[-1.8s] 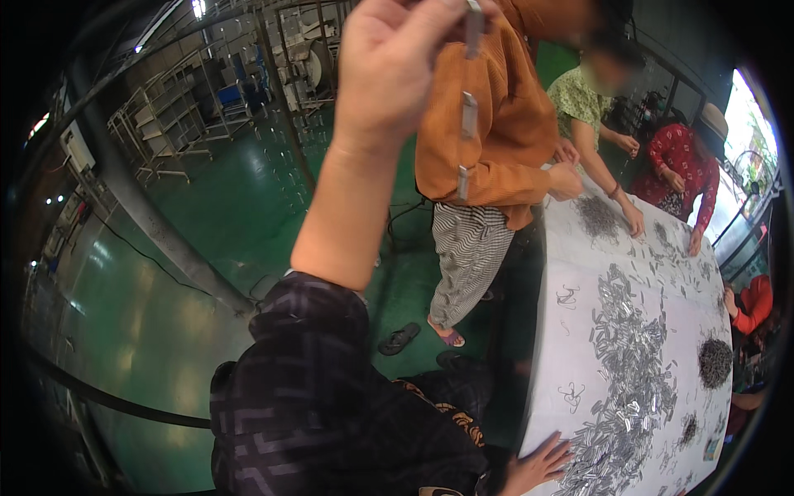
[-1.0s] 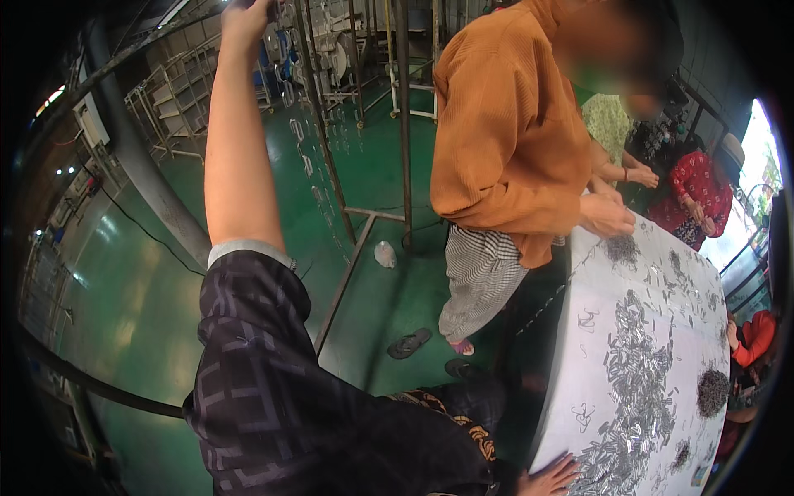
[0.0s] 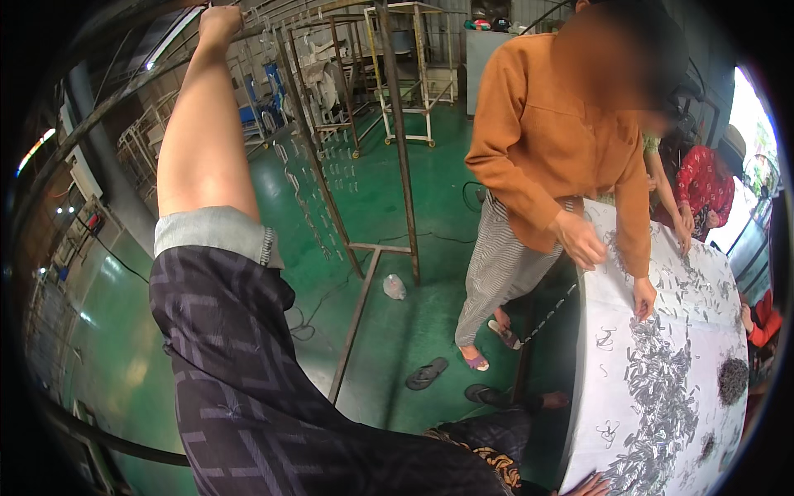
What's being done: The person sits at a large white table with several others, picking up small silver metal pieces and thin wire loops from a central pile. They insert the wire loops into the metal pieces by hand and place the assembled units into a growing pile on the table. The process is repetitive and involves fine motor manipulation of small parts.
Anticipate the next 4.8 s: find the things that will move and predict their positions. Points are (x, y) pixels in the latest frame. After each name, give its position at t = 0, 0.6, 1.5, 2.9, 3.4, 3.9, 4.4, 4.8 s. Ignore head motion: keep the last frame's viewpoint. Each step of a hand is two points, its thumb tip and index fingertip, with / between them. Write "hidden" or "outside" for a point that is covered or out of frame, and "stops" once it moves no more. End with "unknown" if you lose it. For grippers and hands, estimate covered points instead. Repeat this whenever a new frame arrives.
long chain of metal clips and hooks: (283, 159) (282, 169) (322, 213) stops
thin wire S-hook: hidden hidden hidden (611, 424) (612, 458) (617, 459) hidden hidden
silver metal clip: hidden hidden hidden (583, 492) (597, 480) (600, 470) (567, 334) hidden
left hand: (231, 14)/(235, 20) (231, 14)/(228, 17) (245, 22)/(234, 26) (610, 418)/(609, 417) (602, 462)/(601, 461) (611, 461)/(612, 460) (560, 325)/(557, 324) (387, 256)/(385, 257)
right hand: (550, 494)/(596, 475) (551, 495)/(597, 478) outside/(600, 479) (578, 489)/(580, 493) (598, 481)/(596, 481) (598, 474)/(604, 472) (561, 469)/(601, 448) (565, 474)/(599, 445)

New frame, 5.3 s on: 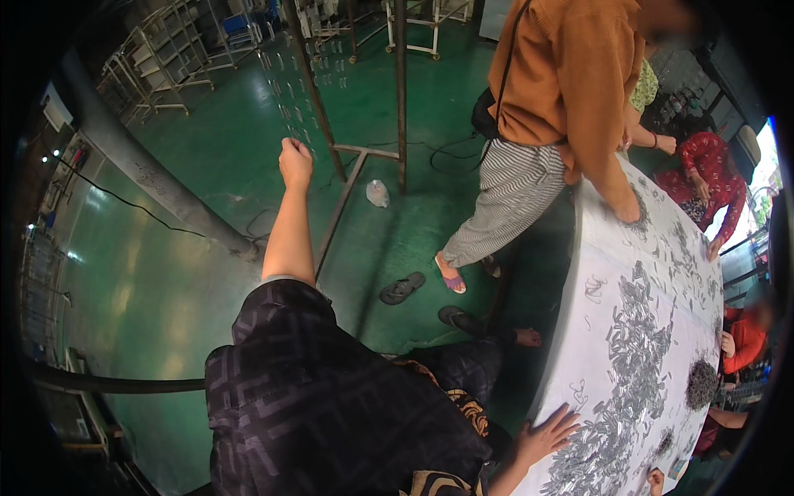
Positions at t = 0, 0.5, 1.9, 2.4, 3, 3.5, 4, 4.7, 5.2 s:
thin wire S-hook: hidden hidden hidden hidden hidden hidden (586, 399) (586, 363) (584, 367)
left hand: (301, 144)/(295, 144) (306, 143)/(301, 142) (294, 152)/(288, 152) (361, 261)/(356, 263) (567, 340)/(569, 338) (573, 393)/(575, 395) (580, 393)/(583, 390) (587, 360)/(585, 357) (586, 364)/(586, 361)

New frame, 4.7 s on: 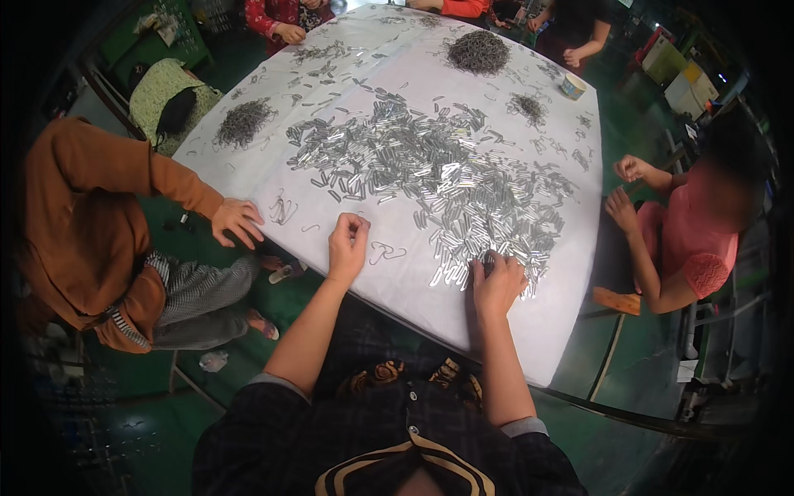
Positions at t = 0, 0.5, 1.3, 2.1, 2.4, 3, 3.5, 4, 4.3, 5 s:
thin wire S-hook: (367, 226) (371, 228) (428, 284) (426, 282) (445, 293) (448, 298) (467, 294) (453, 303) hidden hidden
silver metal clip: hidden (493, 255) (436, 301) (425, 297) (431, 298) (446, 298) (458, 299) (445, 307) (436, 302) hidden
silver metal clip: hidden hidden hidden (481, 276) (477, 282) (456, 294) (476, 288) (461, 294) (445, 294) (447, 300)
thin wire S-hook: hidden hidden hidden hidden hidden hidden hidden (382, 224) (427, 273) (440, 299)
left hand: (364, 224)/(360, 226) (368, 225)/(364, 226) (425, 299)/(424, 299) (423, 298)/(421, 297) (436, 303)/(434, 298) (440, 304)/(439, 299) (375, 246)/(377, 244) (378, 234)/(378, 234) (418, 286)/(417, 285) (437, 298)/(436, 293)
right hand: (476, 264)/(491, 253) (489, 252)/(491, 254) (440, 306)/(441, 302) (476, 276)/(484, 271) (469, 280)/(471, 278) (461, 292)/(462, 290) (478, 289)/(483, 290) (461, 296)/(468, 296) (445, 297)/(454, 296) (446, 304)/(453, 297)

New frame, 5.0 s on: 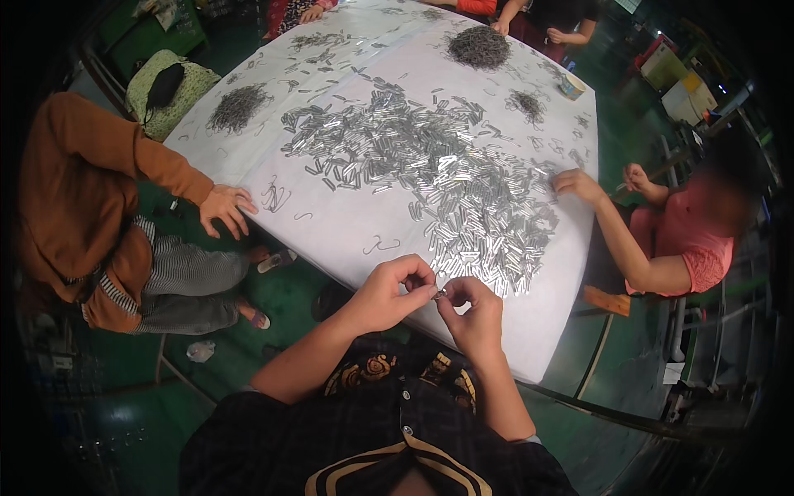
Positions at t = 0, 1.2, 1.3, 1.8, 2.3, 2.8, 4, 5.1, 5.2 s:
thin wire S-hook: (435, 293) (435, 299) (435, 301) (430, 305) (427, 314) (428, 319) hidden hidden hidden
silver metal clip: hidden hidden hidden hidden (487, 274) (438, 305) (406, 338) hidden hidden
thin wire S-hook: (372, 244) (372, 244) (372, 244) (372, 244) (372, 244) (372, 244) (386, 248) (417, 336) (414, 336)
left hand: (433, 291)/(432, 286) (424, 311)/(426, 308) (424, 313)/(426, 309) (420, 320)/(421, 317) (418, 327)/(419, 324) (419, 333)/(416, 327) (380, 255)/(380, 252) (405, 337)/(406, 332) (405, 336)/(406, 331)
right hand: (441, 298)/(448, 291) (489, 273)/(490, 278) (489, 273)/(490, 278) (491, 271)/(491, 273) (488, 272)/(488, 271) (438, 316)/(435, 312) (410, 346)/(410, 339) (473, 282)/(480, 274) (475, 276)/(480, 272)

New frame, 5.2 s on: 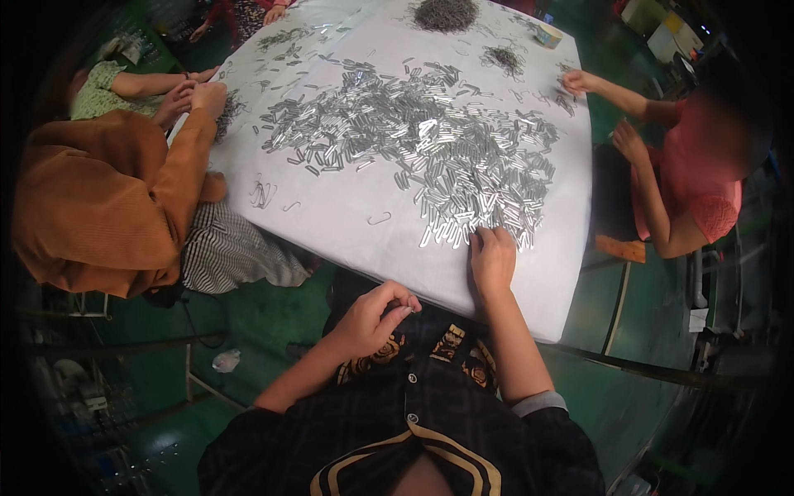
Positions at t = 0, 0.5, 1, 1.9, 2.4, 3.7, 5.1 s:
silver metal clip: hidden (476, 243) (429, 282) (422, 303) (420, 302) (425, 302) hidden
thin wire S-hook: (380, 219) (380, 219) (380, 219) (385, 215) (399, 228) (420, 285) (428, 288)
left hand: (406, 310)/(407, 304) (412, 310)/(413, 305) (416, 305)/(413, 297) (383, 232)/(382, 229) (392, 237)/(393, 236) (415, 293)/(416, 289) (421, 301)/(421, 296)
right hand: (475, 238)/(480, 233) (474, 245)/(474, 245) (430, 291)/(428, 289) (429, 310)/(428, 306) (426, 311)/(425, 308) (434, 305)/(435, 299) (438, 280)/(437, 276)

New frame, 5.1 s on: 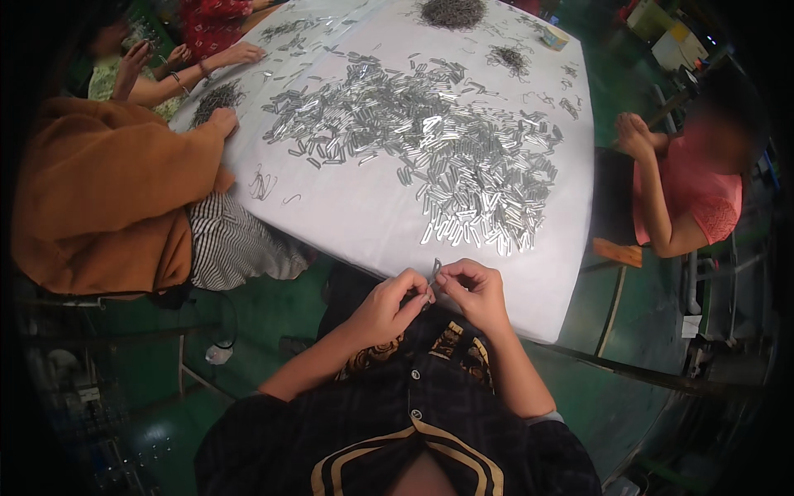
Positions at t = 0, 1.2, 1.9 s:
silver metal clip: (437, 269) (411, 291) (398, 295)
pile of silver metal clips: (429, 136) (430, 143) (439, 154)
left hand: (422, 298)/(422, 293) (303, 122)/(290, 116) (450, 168)/(453, 137)
right hand: (439, 278)/(437, 274) (416, 298)/(416, 291) (410, 307)/(409, 297)

